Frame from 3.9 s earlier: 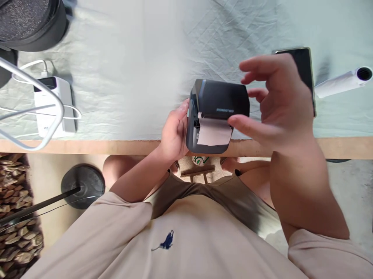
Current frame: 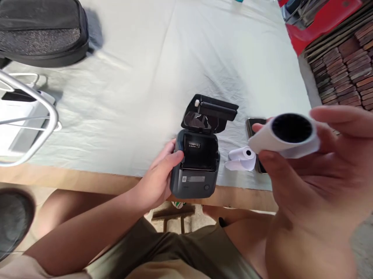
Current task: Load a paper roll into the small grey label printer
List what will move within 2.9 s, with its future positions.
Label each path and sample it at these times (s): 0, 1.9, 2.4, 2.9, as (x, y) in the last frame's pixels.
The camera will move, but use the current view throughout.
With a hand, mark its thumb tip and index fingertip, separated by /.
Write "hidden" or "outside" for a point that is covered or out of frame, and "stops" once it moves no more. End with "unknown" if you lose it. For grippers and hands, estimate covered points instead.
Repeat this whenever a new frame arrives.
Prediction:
small grey label printer: (197, 161) (179, 152) (172, 147) (167, 152)
thin white paper roll with wide core: (284, 136) (182, 154) (177, 155) (172, 156)
left hand: (190, 142)/(191, 140) (183, 163)/(179, 142) unknown
right hand: (245, 154)/(278, 117) (218, 128)/(189, 113) (184, 130)/(172, 106) (196, 134)/(181, 97)

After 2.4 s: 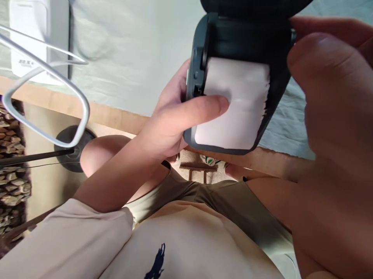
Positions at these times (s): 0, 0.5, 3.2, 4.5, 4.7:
small grey label printer: (236, 85) (234, 89) (232, 101) (231, 96) (234, 96)
thin white paper roll with wide core: hidden (252, 94) hidden outside outside

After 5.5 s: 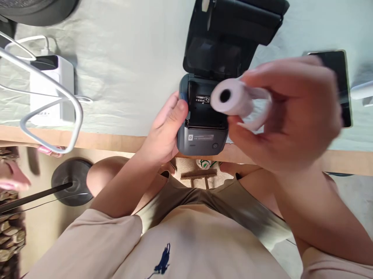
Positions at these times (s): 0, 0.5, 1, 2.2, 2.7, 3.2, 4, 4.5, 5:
small grey label printer: (201, 113) (200, 115) (206, 116) (204, 117) (208, 119) (204, 116) (204, 113) (207, 112) (206, 115)
white paper roll with narrow core: (238, 101) (206, 112) (208, 121) hidden (212, 121) (316, 59) (285, 94) stops
thin white paper roll with wide core: (362, 91) (362, 91) (362, 91) (362, 91) (362, 91) (362, 91) (362, 91) (277, 102) (227, 108)
right hand: (232, 116)/(227, 90) (216, 110)/(212, 123) (267, 84)/(274, 8) (213, 125)/(222, 85) (218, 118)/(217, 111) (274, 96)/(292, 61) unknown

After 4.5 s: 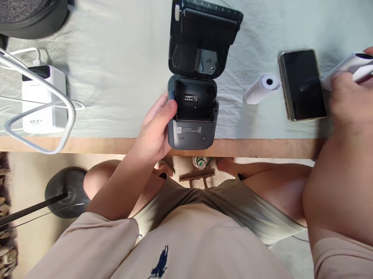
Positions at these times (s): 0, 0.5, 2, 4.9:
thin white paper roll with wide core: (246, 100) (214, 106) (194, 145) (279, 75)
left hand: (177, 94)/(187, 98) (180, 94)/(186, 95) (198, 136)/(184, 92) (173, 92)/(182, 75)

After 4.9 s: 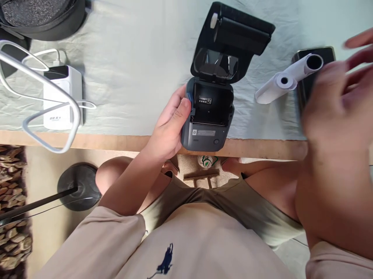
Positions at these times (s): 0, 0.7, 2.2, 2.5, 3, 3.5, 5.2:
white paper roll with narrow core: (274, 88) hidden (213, 141) (205, 142) (207, 139) (211, 116) (264, 99)
thin white paper roll with wide core: (303, 68) (303, 68) (303, 68) (303, 68) (303, 68) (303, 68) (295, 64)
left hand: (184, 90)/(193, 73) (187, 88)/(198, 84) (215, 142)/(182, 74) (200, 109)/(195, 79) (180, 93)/(189, 79) (186, 94)/(196, 79) (195, 97)/(192, 80)

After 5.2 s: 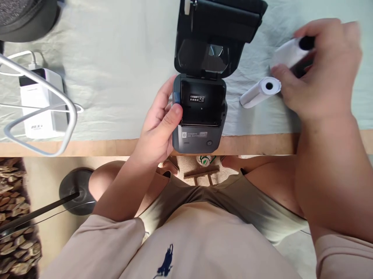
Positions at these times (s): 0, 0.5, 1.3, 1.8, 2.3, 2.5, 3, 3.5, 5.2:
small grey label printer: (199, 111) (201, 112) (199, 114) (205, 113) (207, 115) (206, 117) (201, 119) (201, 115) (203, 114)
thin white paper roll with wide core: (293, 52) (264, 68) (209, 98) (210, 118) (207, 141) (208, 144) (200, 147) (204, 138) (289, 67)
left hand: (183, 95)/(181, 76) (184, 96)/(182, 76) (185, 98)/(182, 76) (200, 130)/(183, 77) (207, 145)/(172, 69) (205, 152)/(175, 68) (186, 117)/(191, 91) (173, 90)/(184, 84) (185, 96)/(184, 83)

